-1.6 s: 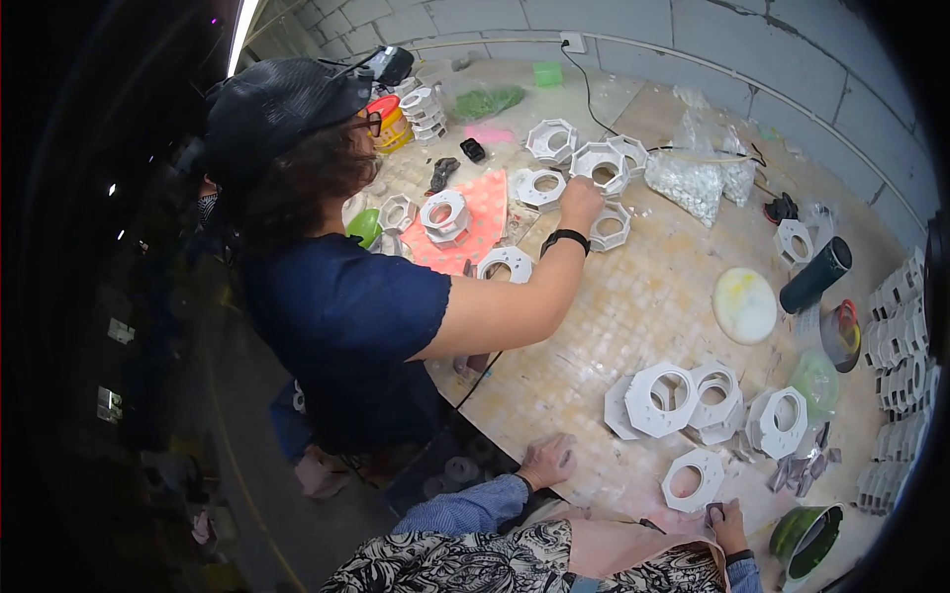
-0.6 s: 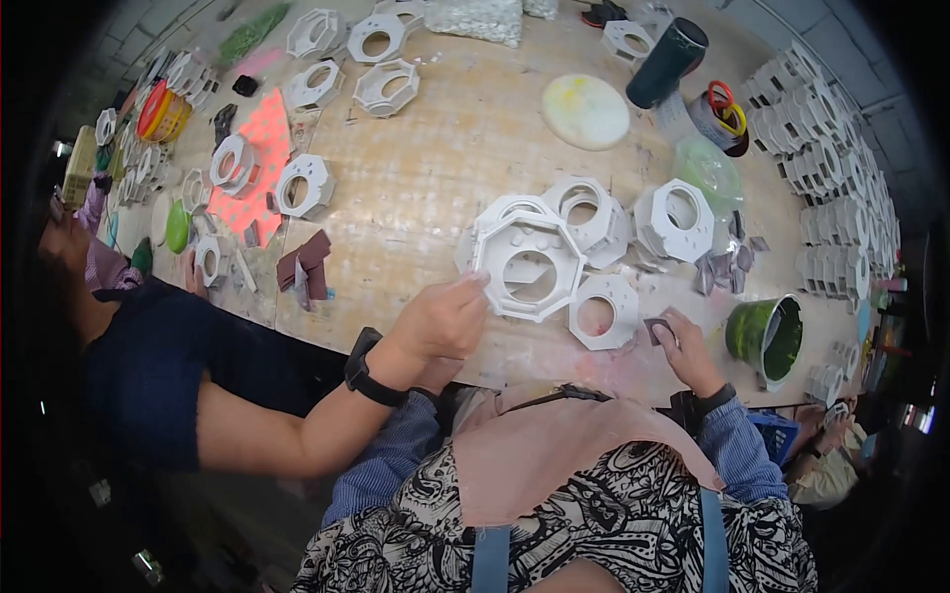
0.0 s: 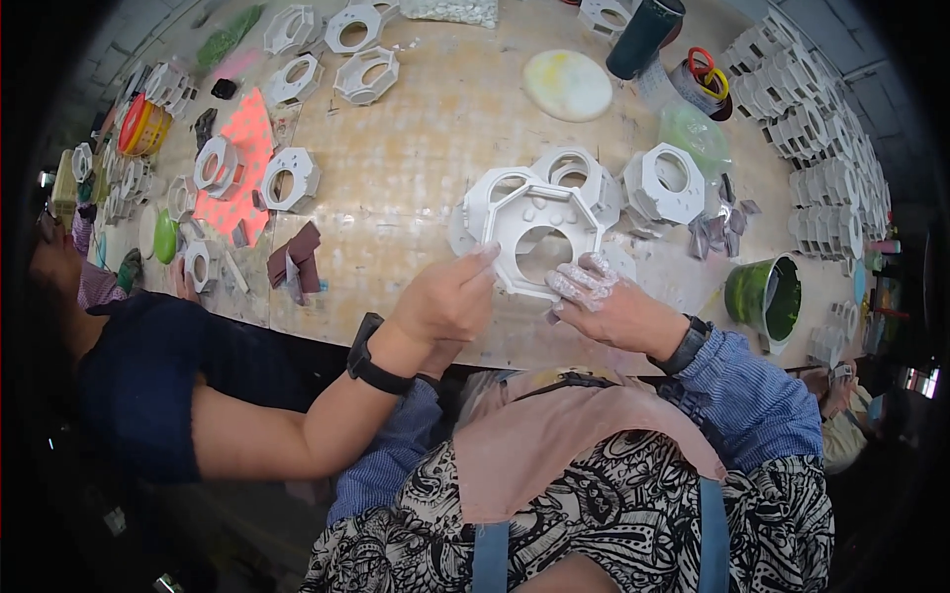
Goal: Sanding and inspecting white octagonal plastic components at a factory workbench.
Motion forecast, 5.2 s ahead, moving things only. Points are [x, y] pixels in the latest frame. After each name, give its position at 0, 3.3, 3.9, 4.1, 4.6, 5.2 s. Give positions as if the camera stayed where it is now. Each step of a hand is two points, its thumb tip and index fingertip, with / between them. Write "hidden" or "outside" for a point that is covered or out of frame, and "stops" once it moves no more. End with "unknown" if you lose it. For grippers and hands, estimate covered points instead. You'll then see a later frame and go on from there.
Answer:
white octagonal plastic housing: [542, 240] [821, 271] [811, 333] stops
small folded maroon sandpaper: [555, 314] hidden [779, 356] [782, 350] [776, 347] [740, 346]
left hand: [474, 292]/[475, 291] [347, 194]/[358, 198] outside [333, 12]/[330, 12] [311, 31]/[305, 32] [431, 303]/[426, 304]
right hand: [575, 322]/[561, 307] [792, 273]/[790, 270] [781, 355]/[778, 347] [785, 351]/[779, 345] [778, 348]/[774, 345] [742, 347]/[741, 339]

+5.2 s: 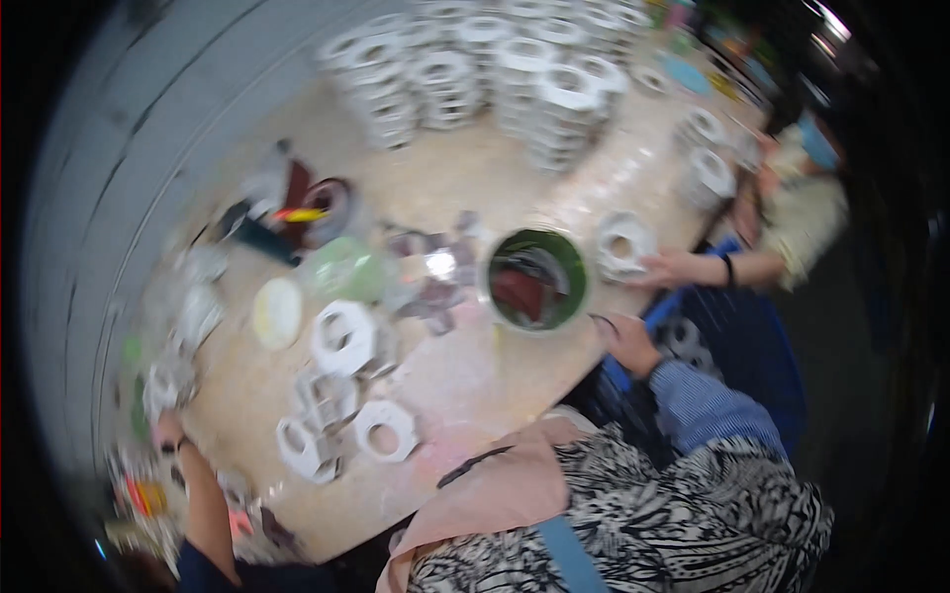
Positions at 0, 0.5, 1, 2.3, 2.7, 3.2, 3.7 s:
white octagonal plastic housing with blue marks: hidden hidden hidden [135, 516] [135, 516] [141, 520] [147, 495]
left hand: [376, 485]/[377, 486] [439, 527]/[442, 527] [448, 530]/[453, 530] [173, 498]/[164, 503] [167, 494]/[161, 503] [167, 515]/[160, 514] [157, 509]/[152, 507]
right hand: [603, 325]/[599, 317] [587, 343]/[588, 341] [576, 352]/[572, 347] [571, 341]/[567, 333] [574, 336]/[569, 328] [570, 349]/[564, 342] [616, 363]/[609, 354]

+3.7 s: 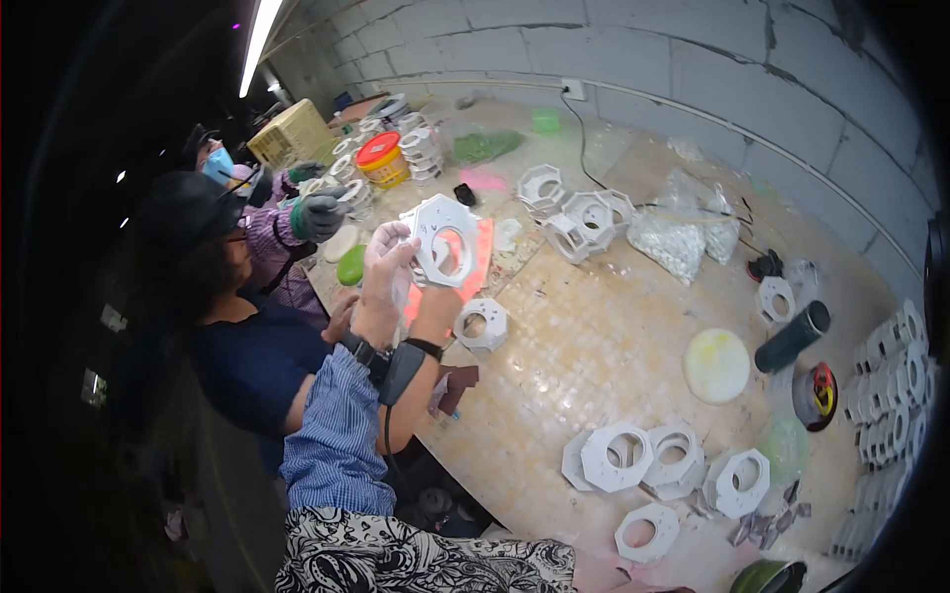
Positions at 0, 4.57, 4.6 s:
white octagonal plastic housing with blue marks: [442, 240] [654, 528] [650, 528]
left hand: [409, 244]/[402, 230] [595, 487]/[613, 460] [593, 488]/[612, 460]
right hand: outside [800, 539]/[788, 530] [785, 537]/[770, 527]

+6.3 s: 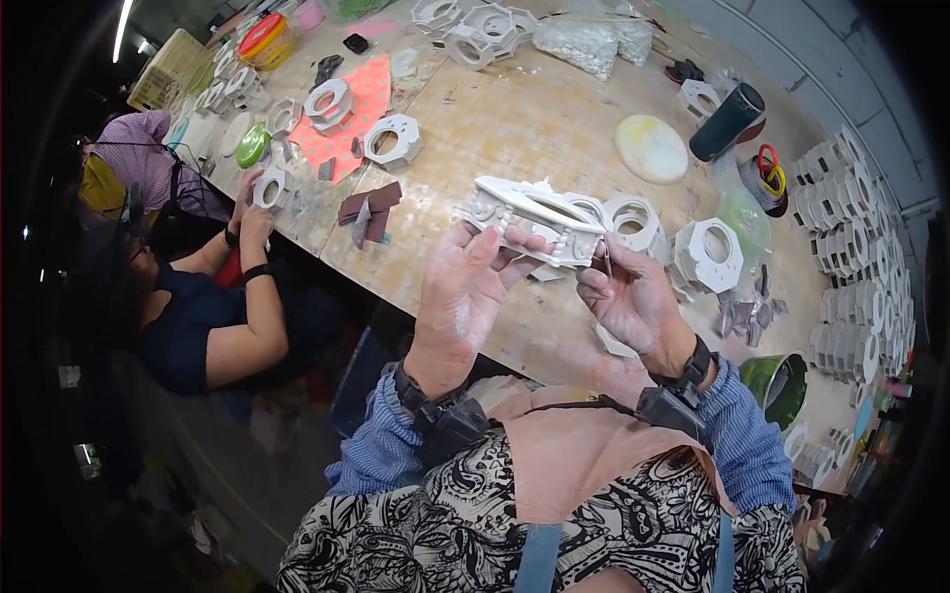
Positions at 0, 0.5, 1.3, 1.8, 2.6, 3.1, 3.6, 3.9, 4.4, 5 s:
white octagonal plastic housing with blue marks: [537, 222] [502, 216] [537, 206] [538, 212] [542, 223] [533, 224] [471, 225] [464, 230] [406, 253] [325, 375]
small folded maroon sandpaper: [603, 256] [609, 248] [610, 243] [603, 254] [608, 260] [605, 246] [607, 230] [509, 272] [440, 292] [330, 391]
left hand: [489, 226]/[510, 213] [527, 249]/[516, 215] [545, 284]/[561, 254] [539, 292]/[572, 252] [543, 303]/[577, 264] [473, 229]/[444, 197] [471, 258]/[475, 246] [467, 265]/[464, 259] [409, 294]/[414, 287] [325, 401]/[339, 377]
right hand: [614, 235]/[602, 242] [619, 237]/[593, 238] [625, 233]/[592, 231] [617, 241]/[589, 241] [612, 249]/[586, 253] [606, 238]/[581, 237] [601, 223]/[580, 214] [519, 280]/[514, 260] [431, 288]/[425, 272] [323, 389]/[325, 384]

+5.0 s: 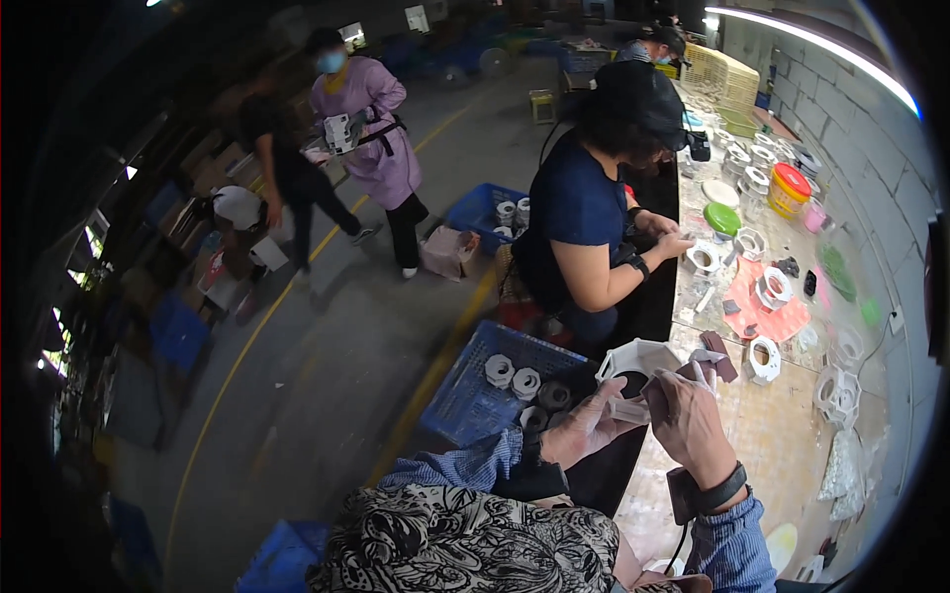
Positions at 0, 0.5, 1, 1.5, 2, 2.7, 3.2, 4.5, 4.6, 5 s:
white octagonal plastic housing with blue marks: [643, 378] [602, 401] [603, 423] [583, 390] [586, 391] [586, 377] [589, 387] [596, 402] stops
small folded maroon sandpaper: [658, 399] [619, 407] [623, 423] [659, 413] [655, 431] [655, 432] [642, 447] [584, 485] [584, 486] [588, 493]
left hand: [625, 383]/[635, 387] [583, 405]/[598, 399] [585, 420]/[604, 415] [569, 393]/[581, 384] [574, 398]/[585, 383] [574, 383]/[590, 374] [575, 397]/[583, 398] [566, 450]/[580, 432] [566, 457]/[577, 437] [570, 460]/[580, 437]
right hand: [660, 393]/[662, 393] [616, 405]/[622, 403] [618, 414]/[624, 412] [664, 406]/[647, 413] [659, 424]/[643, 426] [659, 426]/[641, 430] [647, 442]/[633, 444] [594, 492]/[594, 483] [593, 492]/[594, 483] [593, 502]/[597, 495]

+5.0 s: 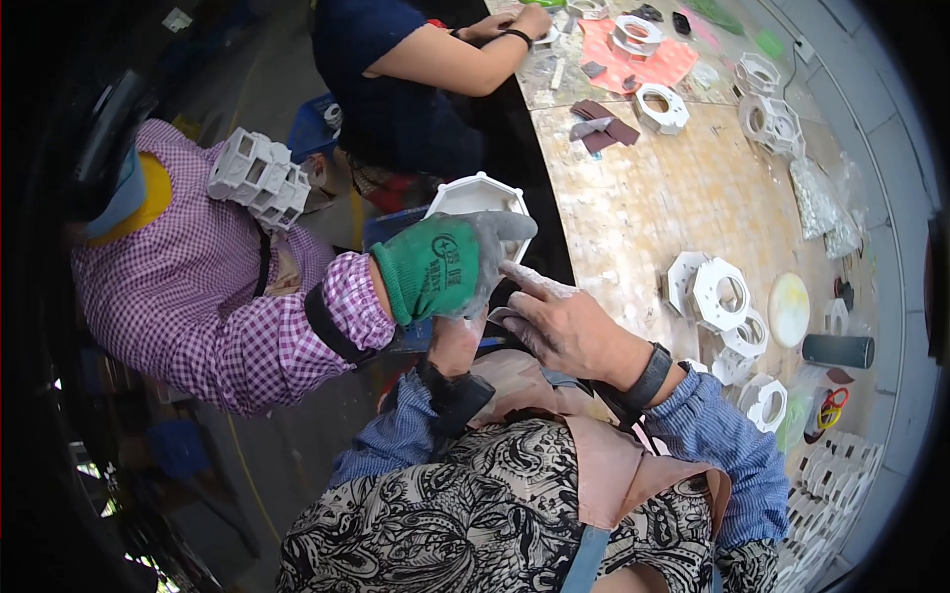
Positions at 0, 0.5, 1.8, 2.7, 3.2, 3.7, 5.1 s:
white octagonal plastic housing with blue marks: [478, 215] [515, 222] [594, 193] [653, 186] [639, 182] [681, 212] [777, 499]
small folded maroon sandpaper: [505, 317] [588, 296] [667, 275] [723, 255] [700, 209] [726, 251] [753, 548]
left hand: [485, 294]/[482, 265] [499, 251]/[501, 256] [573, 220]/[568, 225] [631, 208]/[628, 224] [632, 219]/[623, 227] [659, 239]/[653, 250] [777, 488]/[768, 488]
right hand: [517, 325]/[518, 315] [590, 307]/[590, 298] [675, 266]/[654, 275] [741, 241]/[712, 245] [701, 192]/[685, 205] [739, 236]/[721, 247] [755, 540]/[760, 547]

